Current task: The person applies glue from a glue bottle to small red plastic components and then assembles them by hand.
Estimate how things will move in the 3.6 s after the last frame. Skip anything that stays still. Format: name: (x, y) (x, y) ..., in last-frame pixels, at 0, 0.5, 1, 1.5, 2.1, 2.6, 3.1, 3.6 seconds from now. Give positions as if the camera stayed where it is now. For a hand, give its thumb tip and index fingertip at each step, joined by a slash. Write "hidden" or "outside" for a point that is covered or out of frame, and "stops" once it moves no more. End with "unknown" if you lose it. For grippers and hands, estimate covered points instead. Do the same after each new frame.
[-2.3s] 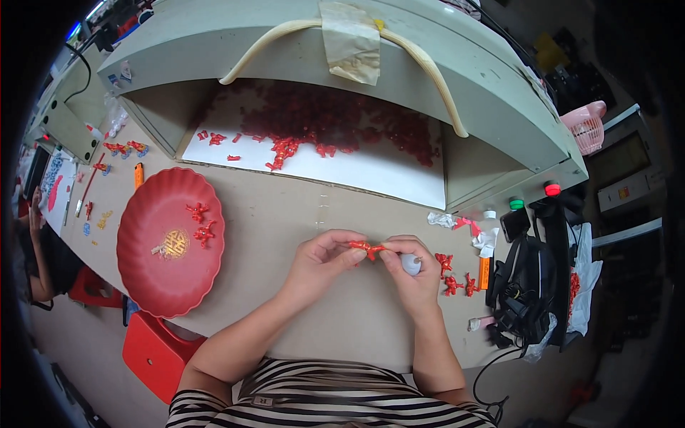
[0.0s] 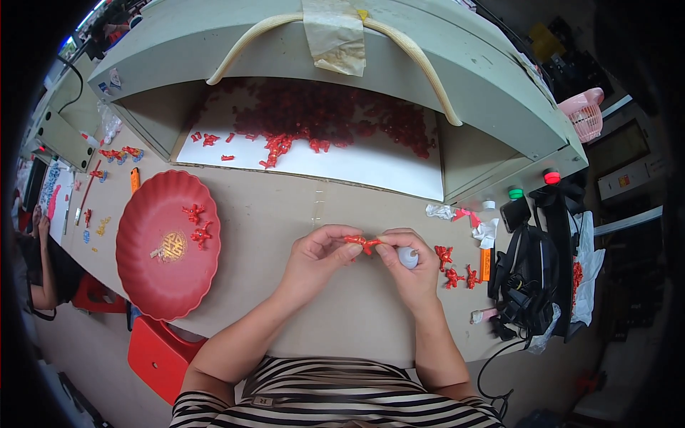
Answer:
small translucent glue bottle: (408, 257) (408, 257) (407, 257) (407, 257) (411, 259) (405, 253) (403, 250) (486, 284)
red plastic toy figure body: (363, 243) (363, 243) (362, 243) (362, 243) (360, 245) (354, 243) (353, 243) (382, 253)
right hand: (381, 251)/(382, 242) (381, 251)/(382, 242) (381, 251)/(383, 242) (381, 251)/(383, 242) (382, 255)/(384, 238) (378, 250)/(378, 233) (377, 246)/(374, 234) (469, 264)/(469, 249)

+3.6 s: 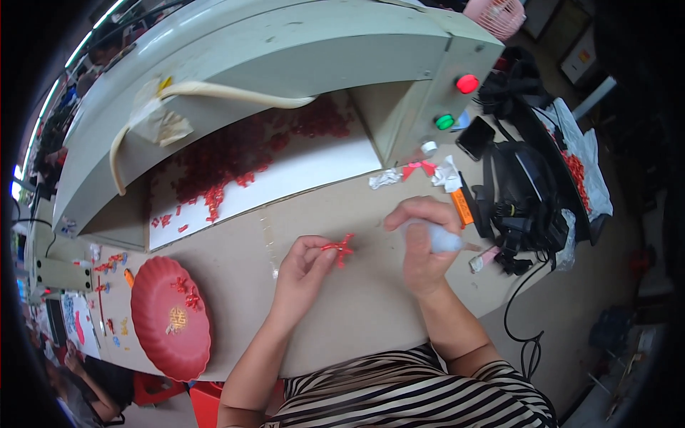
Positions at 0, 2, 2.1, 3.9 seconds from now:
small translucent glue bottle: (439, 240) (366, 226) (366, 227) (347, 244)
red plastic toy figure body: (341, 248) (307, 246) (307, 247) (302, 249)
left hand: (328, 250)/(330, 242) (302, 255)/(310, 239) (302, 255)/(310, 239) (291, 253)/(304, 240)
right hand: (405, 229)/(404, 211) (365, 230)/(370, 217) (366, 230)/(371, 217) (332, 257)/(348, 237)

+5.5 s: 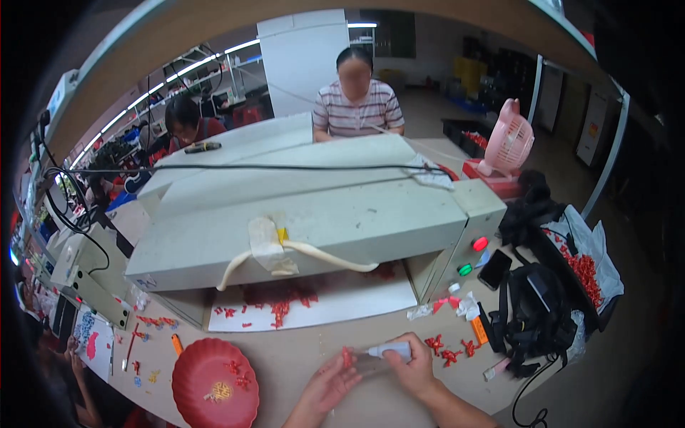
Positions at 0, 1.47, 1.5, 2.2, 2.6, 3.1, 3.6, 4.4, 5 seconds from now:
small translucent glue bottle: (392, 350) (397, 340) (395, 341) (397, 340) (415, 329) (413, 325) (408, 339) (397, 348) (400, 344)
red plastic toy figure body: (347, 356) (349, 350) (350, 351) (349, 350) (358, 348) (359, 343) (357, 350) (351, 357) (353, 358)
left hand: (339, 360)/(351, 351) (342, 354)/(354, 347) (342, 354)/(355, 347) (341, 354)/(353, 347) (351, 349)/(364, 345) (351, 346)/(364, 342) (348, 353)/(361, 348) (343, 359)/(357, 354) (346, 360)/(358, 356)
right hand: (385, 351)/(393, 345) (398, 337)/(397, 340) (399, 336)/(398, 341) (403, 336)/(400, 340) (420, 328)/(416, 328) (415, 326)/(415, 318) (416, 333)/(412, 334) (401, 344)/(399, 344) (411, 336)/(406, 339)

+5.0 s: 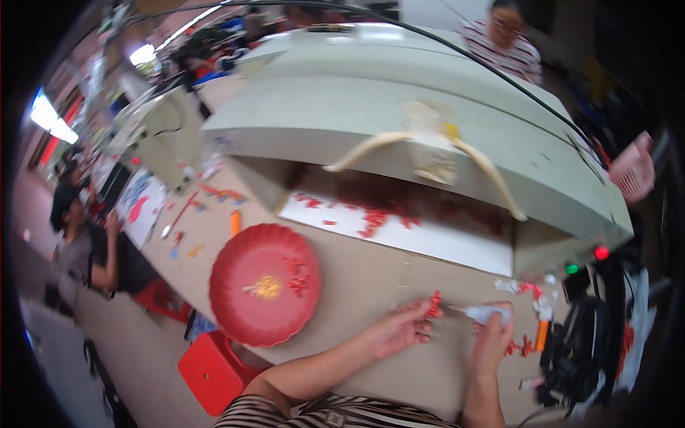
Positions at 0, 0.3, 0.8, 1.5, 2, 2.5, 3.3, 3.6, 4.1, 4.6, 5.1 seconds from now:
small translucent glue bottle: (487, 315) (501, 311) (498, 317) (480, 320) stops
right hand: (503, 313)/(494, 312) (518, 308)/(505, 306) (510, 316)/(502, 311) (474, 322)/(485, 314) (470, 322)/(482, 314) (464, 320)/(477, 313) unknown

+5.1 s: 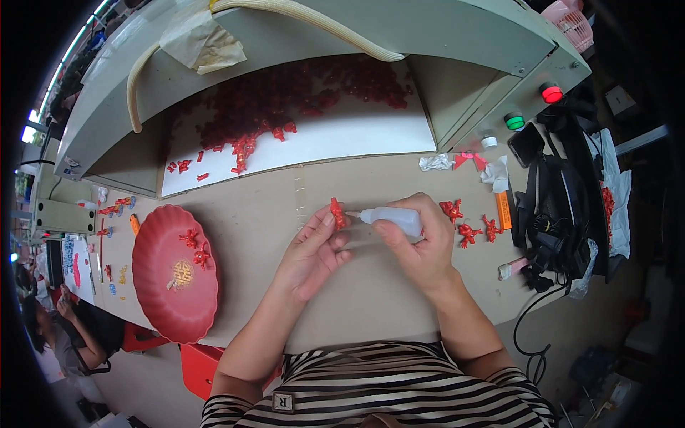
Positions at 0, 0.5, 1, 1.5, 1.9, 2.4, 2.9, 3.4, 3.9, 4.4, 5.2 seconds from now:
small translucent glue bottle: (392, 219) (394, 218) (392, 219) (394, 215) (412, 187) (271, 155) (217, 165) (377, 181) (394, 218) (392, 228) (394, 231)
red plastic toy figure body: (337, 213) (338, 212) (340, 216) (342, 211) (342, 210) (334, 251) (315, 253) (318, 221) (340, 218) stops
small red plastic limb piece: (202, 177) (202, 177) (202, 177) (202, 177) (202, 177) (202, 177) (197, 161) (331, 194) (353, 211) (350, 223) (352, 222)
left hand: (329, 219)/(341, 208) (329, 216)/(342, 210) (330, 219)/(345, 214) (333, 215)/(347, 209) (334, 217)/(349, 209) (317, 255)/(349, 240) (299, 259)/(326, 246) (304, 230)/(326, 212) (329, 223)/(344, 211) (330, 222)/(346, 213) (335, 224)/(343, 210)
right hand: (377, 228)/(394, 214) (378, 227)/(395, 210) (376, 230)/(393, 213) (378, 226)/(395, 210) (405, 199)/(415, 187) (264, 173)/(271, 164) (221, 172)/(218, 161) (347, 181)/(345, 179) (364, 217)/(365, 207) (362, 235)/(363, 219) (366, 231)/(367, 220)

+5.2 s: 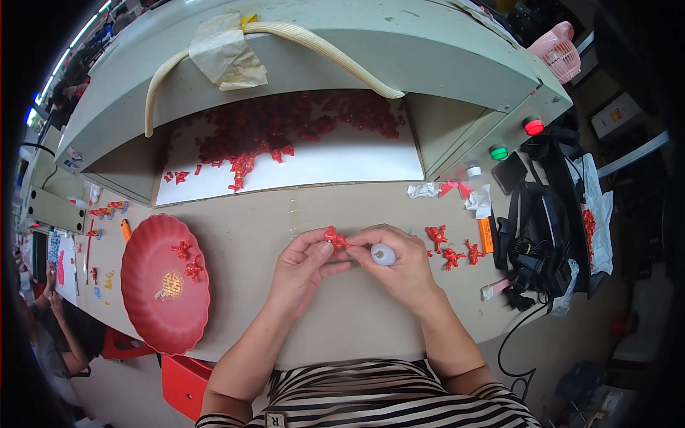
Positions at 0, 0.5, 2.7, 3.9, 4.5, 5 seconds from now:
small translucent glue bottle: (383, 254) (378, 260) (372, 247) (387, 233) (377, 240) (376, 246)
red plastic toy figure body: (334, 239) (334, 241) (330, 236) (348, 228) (336, 234) (333, 240)
left hand: (327, 246)/(335, 233) (329, 251)/(333, 237) (324, 243)/(328, 233) (342, 235)/(346, 229) (330, 238)/(335, 232) (328, 248)/(331, 240)
right hand: (356, 253)/(358, 243) (355, 257)/(356, 246) (350, 247)/(347, 236) (363, 234)/(362, 230) (352, 240)/(352, 235) (353, 249)/(348, 242)

